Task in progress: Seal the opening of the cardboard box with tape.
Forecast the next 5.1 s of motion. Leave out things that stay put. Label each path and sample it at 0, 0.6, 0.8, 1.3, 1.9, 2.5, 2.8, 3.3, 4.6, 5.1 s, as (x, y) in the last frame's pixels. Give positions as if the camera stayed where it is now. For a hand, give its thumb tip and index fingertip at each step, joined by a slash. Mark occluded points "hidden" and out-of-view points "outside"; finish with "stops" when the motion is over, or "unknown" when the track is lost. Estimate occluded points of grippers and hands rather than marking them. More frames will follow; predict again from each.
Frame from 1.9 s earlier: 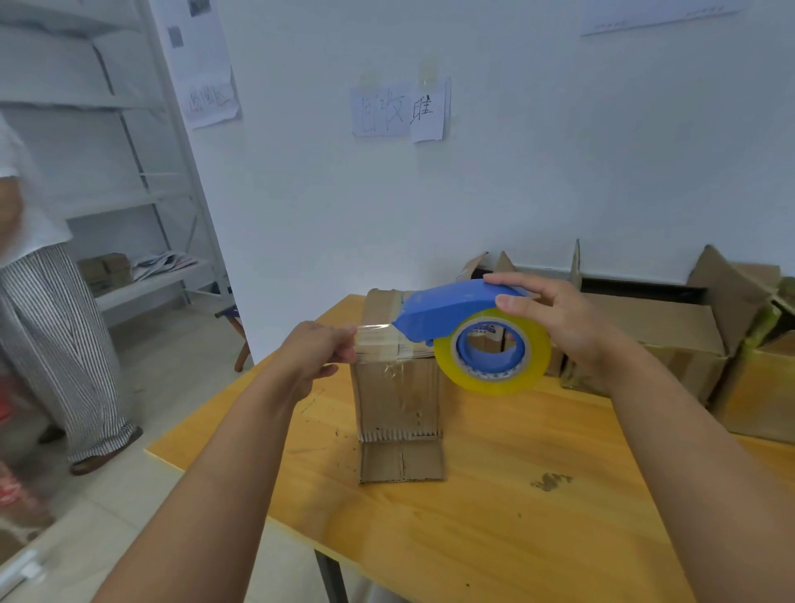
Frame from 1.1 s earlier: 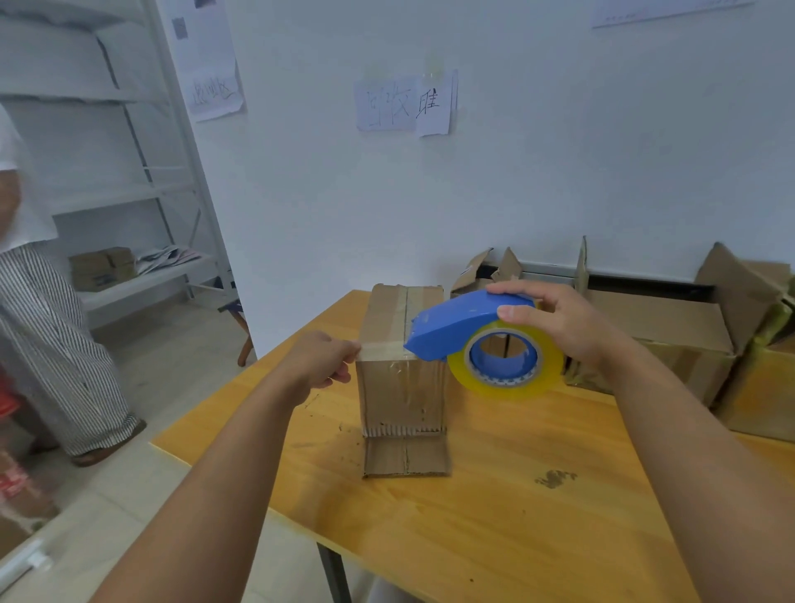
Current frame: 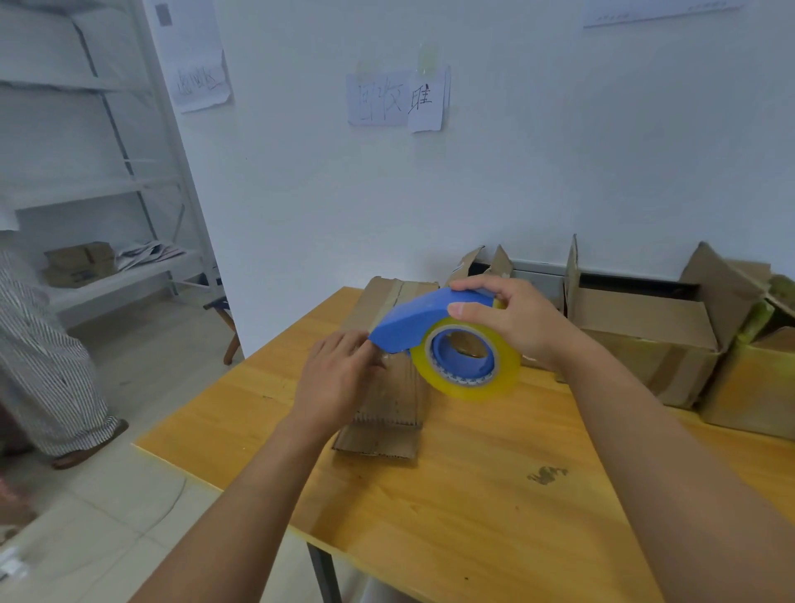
narrow brown cardboard box: (388, 367) (392, 354) (389, 353) (389, 349) (387, 350) (386, 347) (384, 346) (374, 344) (375, 352) (382, 354)
blue tape dispenser with yellow tape roll: (453, 342) (498, 362) (493, 368) (502, 372) (514, 411) (500, 358) (463, 303) (430, 289) (422, 285) (412, 287)
left hand: (374, 369)/(376, 356) (392, 368)/(400, 340) (415, 379)/(403, 348) (399, 364)/(386, 356) (412, 341)/(393, 351) (414, 350)/(392, 352) (415, 355)/(391, 359) (416, 356)/(391, 359) (410, 354)/(393, 352) (396, 357)/(374, 349)
right hand: (453, 306)/(446, 288) (504, 332)/(495, 310) (503, 338)/(493, 316) (516, 347)/(507, 321) (479, 376)/(476, 367) (503, 321)/(509, 307) (482, 272)/(489, 254) (440, 254)/(452, 245) (424, 253)/(440, 238) (413, 258)/(430, 240)

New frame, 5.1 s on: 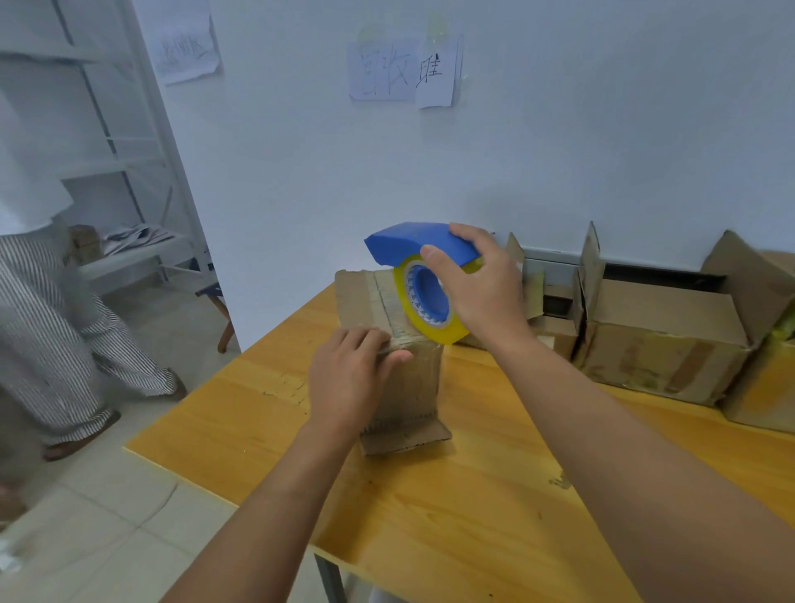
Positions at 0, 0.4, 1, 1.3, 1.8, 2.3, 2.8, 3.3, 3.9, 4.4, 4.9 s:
narrow brown cardboard box: (395, 352) (400, 352) (400, 355) (400, 354) (397, 355) (398, 359) (400, 357) (400, 358) (394, 353) (383, 346) (364, 359)
blue tape dispenser with yellow tape roll: (429, 280) (425, 286) (424, 287) (424, 287) (422, 286) (423, 288) (424, 289) (424, 288) (452, 281) (534, 331) (528, 337)
left hand: (410, 355)/(385, 346) (405, 355)/(396, 339) (388, 358)/(387, 344) (378, 361)/(376, 335) (367, 358)/(373, 342) (382, 383)/(361, 343) (392, 394)/(364, 352) (375, 363)/(361, 333) (380, 369)/(385, 341) (419, 344)/(412, 335) (384, 345)/(380, 325)
right hand: (431, 247)/(449, 227) (432, 253)/(448, 236) (431, 253)/(447, 237) (435, 253)/(447, 238) (433, 251)/(447, 235) (433, 252)/(447, 235) (432, 254)/(448, 238) (431, 251)/(447, 237) (465, 248)/(483, 229) (554, 304)/(569, 283) (544, 313)/(561, 290)

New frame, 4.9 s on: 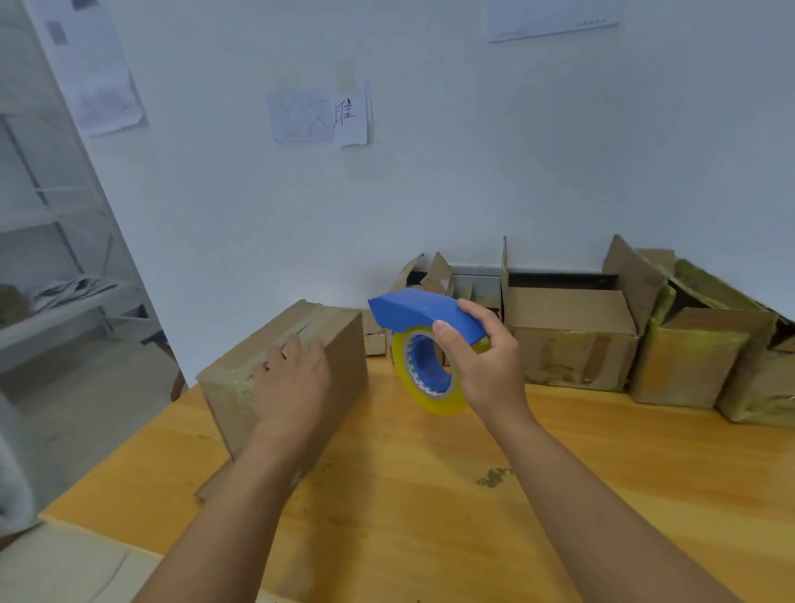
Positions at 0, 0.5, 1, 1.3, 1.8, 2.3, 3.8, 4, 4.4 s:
narrow brown cardboard box: (288, 388) (287, 389) (277, 382) (298, 386) (295, 396) (302, 390) (313, 401) stops
blue tape dispenser with yellow tape roll: (430, 348) (429, 338) (428, 330) (400, 321) (356, 345) (350, 323) (355, 335) (354, 340) (369, 353)
left hand: (311, 371)/(307, 353) (275, 379)/(284, 351) (351, 358)/(334, 359) (338, 373)/(333, 348) (295, 394)/(302, 360) (304, 419)/(309, 377) (274, 333)/(285, 335) (266, 344)/(285, 344) (275, 368)/(288, 364)
right hand: (440, 325)/(455, 303) (444, 310)/(457, 288) (444, 301)/(459, 283) (421, 286)/(431, 270) (373, 305)/(375, 283) (373, 288)/(375, 264) (378, 292)/(366, 268) (373, 300)/(360, 272) (377, 311)/(363, 283)

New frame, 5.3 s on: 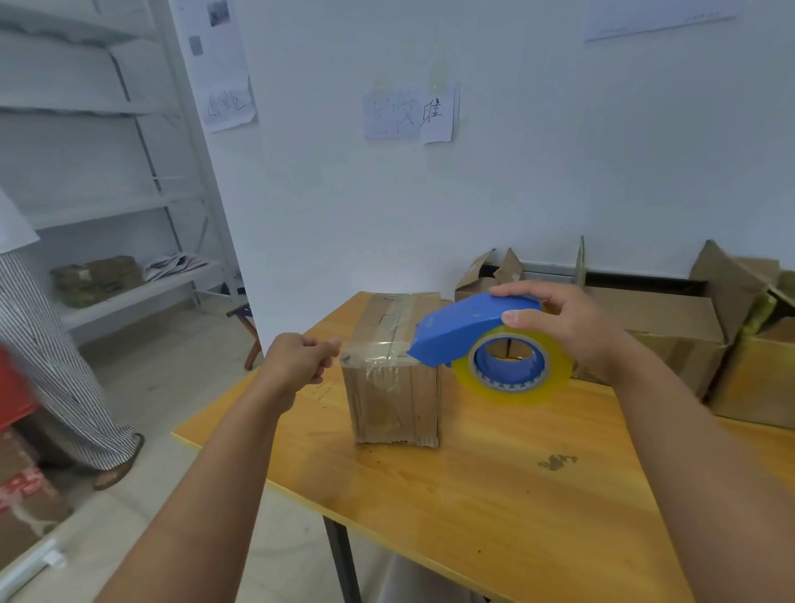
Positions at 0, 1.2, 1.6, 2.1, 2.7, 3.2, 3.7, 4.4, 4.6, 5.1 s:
blue tape dispenser with yellow tape roll: (499, 348) (482, 364) (485, 366) (526, 369) (523, 386) (496, 386) (489, 389) stops
left hand: (337, 339)/(336, 356) (393, 374)/(388, 347) (427, 370)/(398, 356) (425, 379)/(402, 351) (423, 346)/(410, 360) (424, 361)/(404, 362) (428, 369)/(407, 360) (429, 369)/(414, 353) (421, 344)/(414, 351) (428, 362)/(413, 349)
right hand: (501, 315)/(489, 294) (486, 332)/(480, 314) (490, 335)/(482, 314) (516, 346)/(501, 319) (507, 353)/(502, 338) (492, 374)/(508, 352) stops

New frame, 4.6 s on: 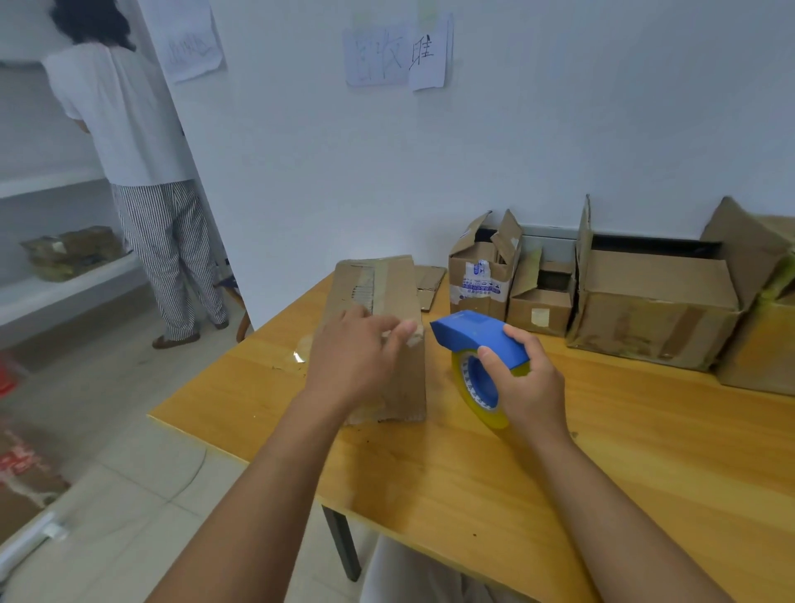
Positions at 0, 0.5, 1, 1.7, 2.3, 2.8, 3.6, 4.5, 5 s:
blue tape dispenser with yellow tape roll: (483, 367) (482, 368) (485, 347) (483, 386) stops
left hand: (410, 317)/(403, 325) (418, 337)/(402, 323) (411, 337)/(397, 326) (398, 340)/(384, 334) (379, 339)/(372, 327) (354, 344)/(355, 339) (342, 350)/(348, 334) (322, 349)/(317, 347) (332, 371)/(311, 326)
right hand: (485, 350)/(502, 328) (483, 350)/(503, 328) (484, 359)/(486, 323) (407, 328)/(408, 297) (412, 339)/(410, 328) (392, 344)/(382, 327) (356, 349)/(354, 325) (341, 353)/(344, 327) (342, 349)/(344, 323)

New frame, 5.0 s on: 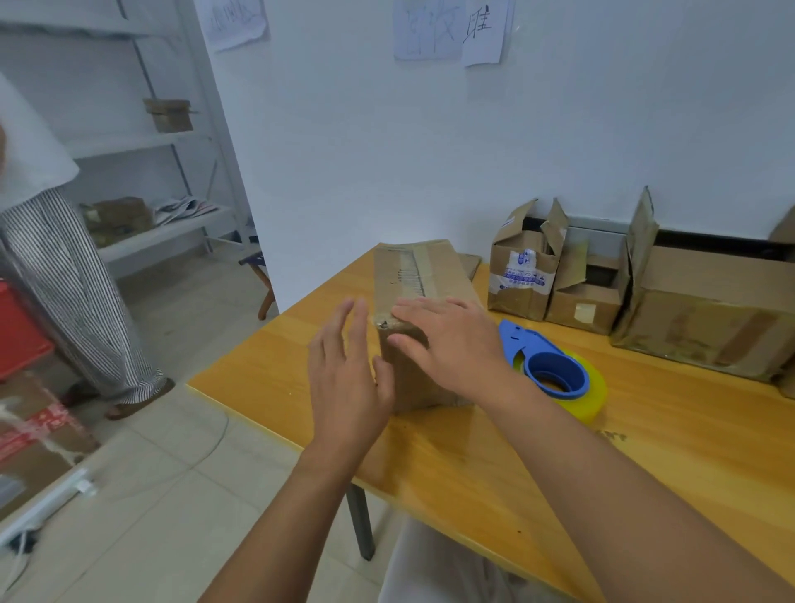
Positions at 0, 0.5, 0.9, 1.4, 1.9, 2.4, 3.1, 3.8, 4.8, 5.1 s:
narrow brown cardboard box: (425, 323) (425, 324) (425, 323) (430, 320) (428, 320) (435, 320) (421, 299) (426, 302) (424, 300) (440, 214)
left hand: (377, 353)/(359, 306) (392, 353)/(369, 310) (393, 329)/(389, 310) (412, 324)/(411, 319) (428, 330)/(427, 305) (404, 294)/(407, 288) (399, 287)/(352, 230) (417, 272)/(411, 256) (378, 243)/(373, 239) (402, 223)/(389, 205)
right hand: (390, 331)/(390, 306) (389, 333)/(390, 308) (442, 314)/(437, 286) (465, 323)/(464, 298) (470, 321)/(462, 302) (470, 295)/(483, 272) (447, 304)/(491, 241) (456, 267)/(455, 258) (484, 241)/(474, 290) (492, 237)/(492, 229)

